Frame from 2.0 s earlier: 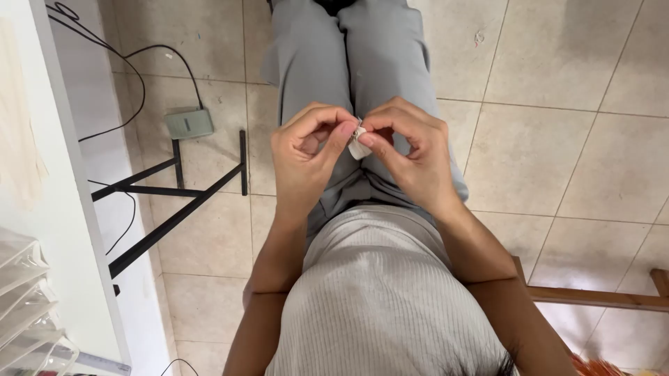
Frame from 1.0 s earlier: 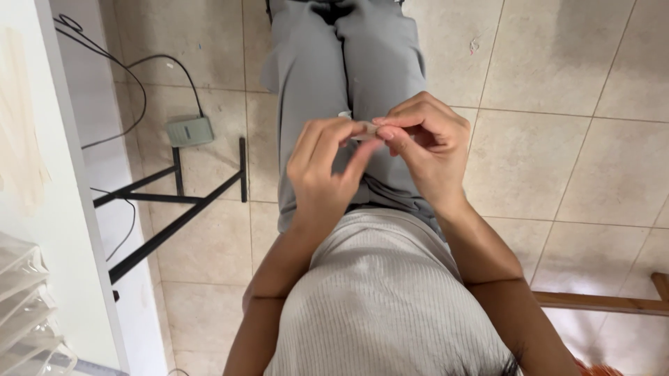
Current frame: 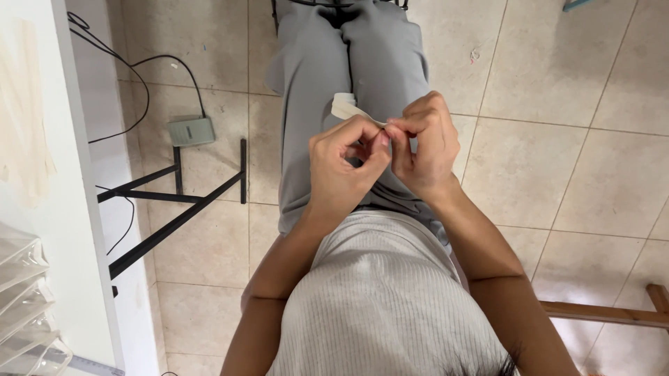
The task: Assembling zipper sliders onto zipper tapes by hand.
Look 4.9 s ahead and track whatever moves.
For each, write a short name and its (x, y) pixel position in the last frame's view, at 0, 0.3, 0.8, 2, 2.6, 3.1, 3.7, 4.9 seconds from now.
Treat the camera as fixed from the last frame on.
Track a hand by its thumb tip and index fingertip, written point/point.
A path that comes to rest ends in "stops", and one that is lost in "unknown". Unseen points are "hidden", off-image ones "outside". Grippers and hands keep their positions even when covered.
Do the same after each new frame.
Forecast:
cream zipper tape: (349, 109) (347, 106) (365, 108) (391, 124) (386, 126) (389, 123) (372, 124) (369, 142)
left hand: (385, 136)/(381, 141) (386, 133)/(375, 144) (388, 135)/(385, 135) (394, 143)/(381, 154) (396, 146)/(385, 153) (365, 127)/(384, 131) (374, 134)/(374, 123) (366, 144)/(368, 136)
right hand: (387, 116)/(398, 121) (387, 117)/(396, 123) (388, 127)/(400, 128) (408, 123)/(405, 137) (399, 163)/(403, 129) (383, 134)/(380, 144) (373, 136)/(383, 124) (398, 137)/(402, 130)

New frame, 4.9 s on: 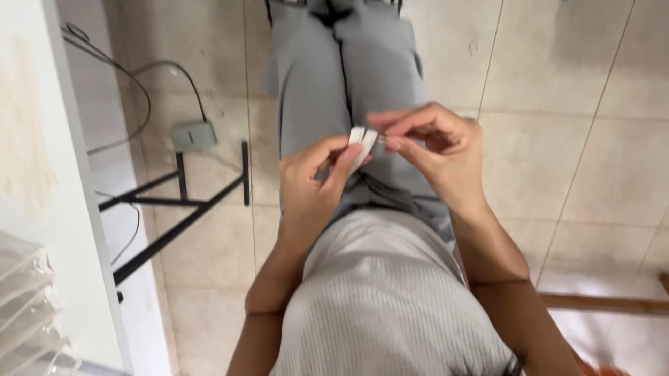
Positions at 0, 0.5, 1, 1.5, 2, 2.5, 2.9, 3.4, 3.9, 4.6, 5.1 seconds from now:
cream zipper tape: (361, 144) (360, 148) (349, 153) (362, 155) (360, 156) (359, 158) (368, 138) (373, 144) (371, 141) (368, 142) (349, 132)
metal zipper slider: (380, 139) (377, 139) (381, 139) (378, 149) (374, 149) (378, 157) (381, 159) (380, 160) hidden hidden hidden
left hand: (357, 146)/(359, 138) (358, 151)/(361, 139) (360, 151)/(361, 140) (366, 153)/(362, 148) (367, 152)/(365, 146) (369, 162)/(358, 142) (375, 162)/(371, 154) (367, 154)/(366, 150) (365, 152)/(369, 148) (365, 156)/(367, 149) (371, 164)/(369, 158)
right hand: (390, 138)/(393, 131) (383, 142)/(392, 134) (388, 142)/(395, 133) (386, 149)/(393, 144) (375, 155)/(385, 145) (383, 158)/(389, 152) (389, 159)/(393, 154) (387, 162)/(389, 156) (380, 162)/(385, 156) (377, 157)/(382, 152) (380, 163)/(387, 160)

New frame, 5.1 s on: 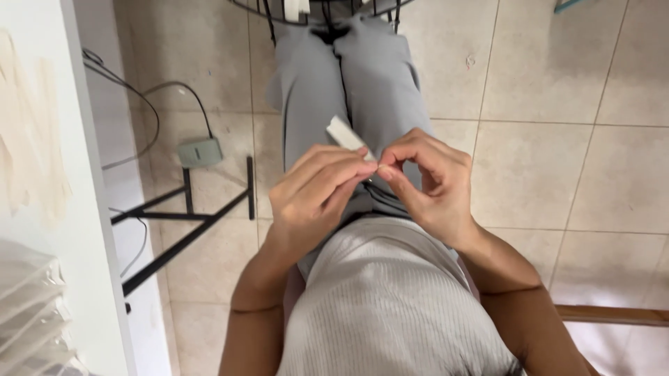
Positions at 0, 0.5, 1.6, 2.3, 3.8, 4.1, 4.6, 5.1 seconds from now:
cream zipper tape: (349, 139) (372, 143) (365, 147) (403, 272) (318, 143) (321, 145) (325, 109) (347, 61)
metal zipper slider: hidden hidden (375, 168) hidden hidden hidden hidden (362, 99)
left hand: (370, 168)/(367, 162) (368, 163)/(367, 161) (367, 168)/(344, 181) (360, 201)/(376, 198) (345, 117)/(345, 125) (341, 111)/(339, 122) (356, 120)/(360, 107) (361, 111)/(371, 108)
right hand: (379, 168)/(386, 165) (380, 169)/(387, 162) (378, 174)/(376, 184) (400, 323)/(410, 334) (353, 144)/(351, 126) (353, 136)/(358, 127) (359, 138)/(363, 132) (367, 69)/(355, 67)

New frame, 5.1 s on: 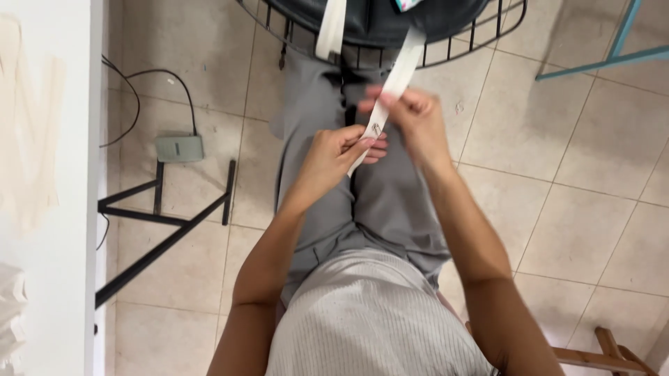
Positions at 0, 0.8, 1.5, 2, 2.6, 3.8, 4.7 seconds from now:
cream zipper tape: (388, 99) outside outside stops
metal zipper slider: (376, 127) (350, 1) outside outside stops
cream zipper with slider: (329, 26) outside outside outside outside (348, 12) (321, 33)
left hand: (372, 138)/(382, 136) outside (324, 18)/(325, 31) (312, 4)/(317, 10) (343, 49)/(341, 40) (324, 61)/(341, 48) (328, 54)/(335, 45)
right hand: (385, 98)/(372, 93) outside outside (354, 7)/(348, 0) (355, 12)/(353, 3) (355, 9)/outside (334, 71)/(341, 62)

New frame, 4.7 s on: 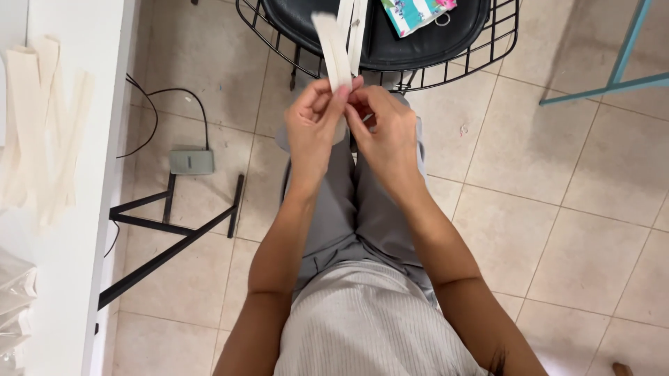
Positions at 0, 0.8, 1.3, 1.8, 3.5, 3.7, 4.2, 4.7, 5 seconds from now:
cream zipper tape: (358, 29) (358, 29) (358, 29) hidden (469, 3) outside stops
cream zipper with slider: (338, 73) (328, 85) (340, 104) (366, 39) outside outside outside stops
cream zipper with slider: (344, 16) (344, 16) (344, 16) (348, 22) (467, 21) (464, 12) outside stops
teal floral pouch: (417, 10) (417, 10) (417, 10) (417, 10) (417, 10) (417, 10) outside outside outside
left hand: (342, 89)/(348, 80) (330, 83)/(331, 93) (346, 117)/(354, 97) (349, 55)/(349, 51) (382, 310)/(406, 319) (373, 328)/(391, 330) (341, 346)/(342, 336) (418, 53)/(413, 13) (451, 30)/outside
right hand: (347, 104)/(354, 96) (349, 106)/(350, 99) (373, 90)/(366, 92) outside outside outside (438, 32)/outside outside (464, 3)/outside

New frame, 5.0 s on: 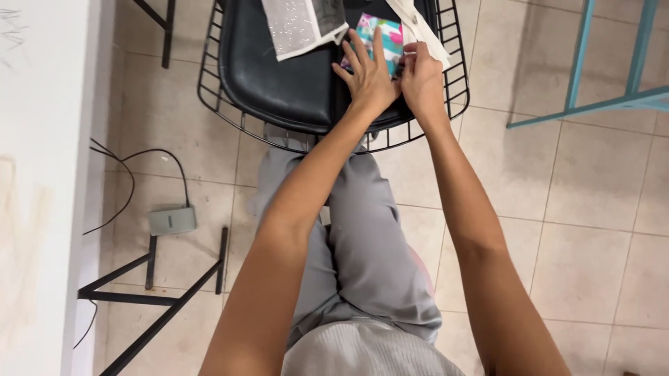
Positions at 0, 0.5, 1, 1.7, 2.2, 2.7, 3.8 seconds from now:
teal floral pouch: (378, 44) (365, 75) (360, 68) (292, 116) (298, 115) (316, 99) hidden
cream zipper tape: hidden hidden hidden hidden outside outside (363, 270)
left hand: (404, 76)/(370, 29) (358, 93)/(348, 46) (357, 79)/(358, 62) (207, 191)/(191, 170) (43, 227)/(18, 226) outside (359, 243)/(365, 236)
right hand: (411, 56)/(407, 49) (382, 97)/(375, 88) (364, 91)/(360, 81) (334, 94)/(322, 85) (336, 100)/(339, 100) (348, 88)/(347, 80) (376, 210)/(375, 210)

